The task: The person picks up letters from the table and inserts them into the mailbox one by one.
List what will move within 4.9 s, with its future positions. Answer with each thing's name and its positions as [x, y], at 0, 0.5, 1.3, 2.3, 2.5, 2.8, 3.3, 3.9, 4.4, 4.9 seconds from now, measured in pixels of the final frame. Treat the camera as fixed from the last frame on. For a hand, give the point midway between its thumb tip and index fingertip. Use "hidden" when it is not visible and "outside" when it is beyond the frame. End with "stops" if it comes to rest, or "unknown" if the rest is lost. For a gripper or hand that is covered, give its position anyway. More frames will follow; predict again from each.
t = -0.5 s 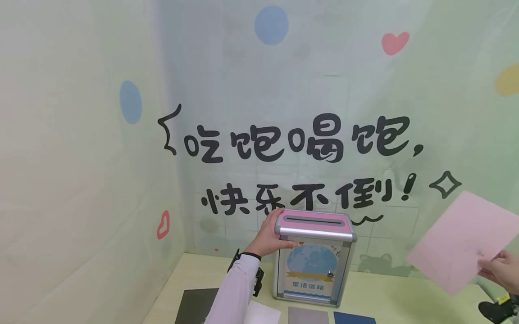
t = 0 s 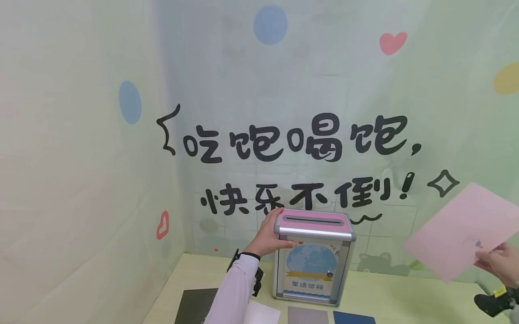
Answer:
pink envelope: hidden hidden [448, 209] [438, 199] [436, 199] [431, 194] [420, 190] [405, 181] [394, 180] [386, 178]

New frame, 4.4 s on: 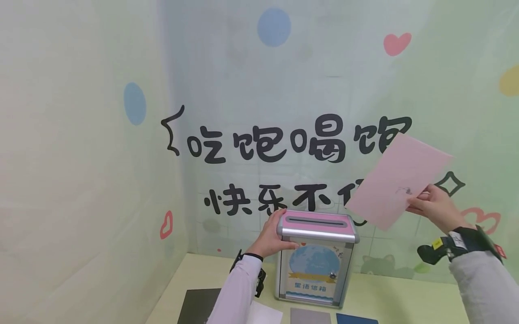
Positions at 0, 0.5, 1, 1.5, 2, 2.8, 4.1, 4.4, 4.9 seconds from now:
pink envelope: [398, 182] [390, 179] [376, 177] [361, 177] [352, 180] [338, 184] [326, 201] [324, 202] [322, 203]
right hand: [398, 191] [391, 189] [377, 185] [366, 184] [358, 185] [345, 186] [335, 201] [333, 204] [333, 208]

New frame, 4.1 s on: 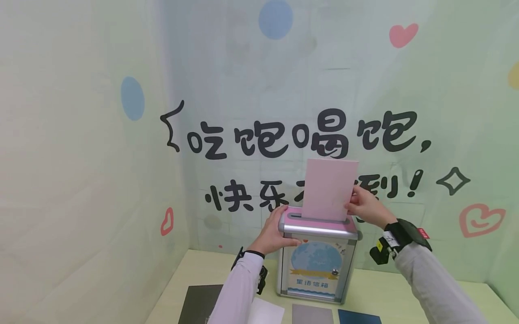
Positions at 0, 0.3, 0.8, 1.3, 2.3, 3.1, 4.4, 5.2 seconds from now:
pink envelope: [328, 196] [326, 197] [324, 198] [323, 199] [312, 201] hidden hidden hidden
right hand: [337, 196] [336, 199] [335, 203] [335, 206] [330, 210] [328, 211] [325, 222] [325, 221]

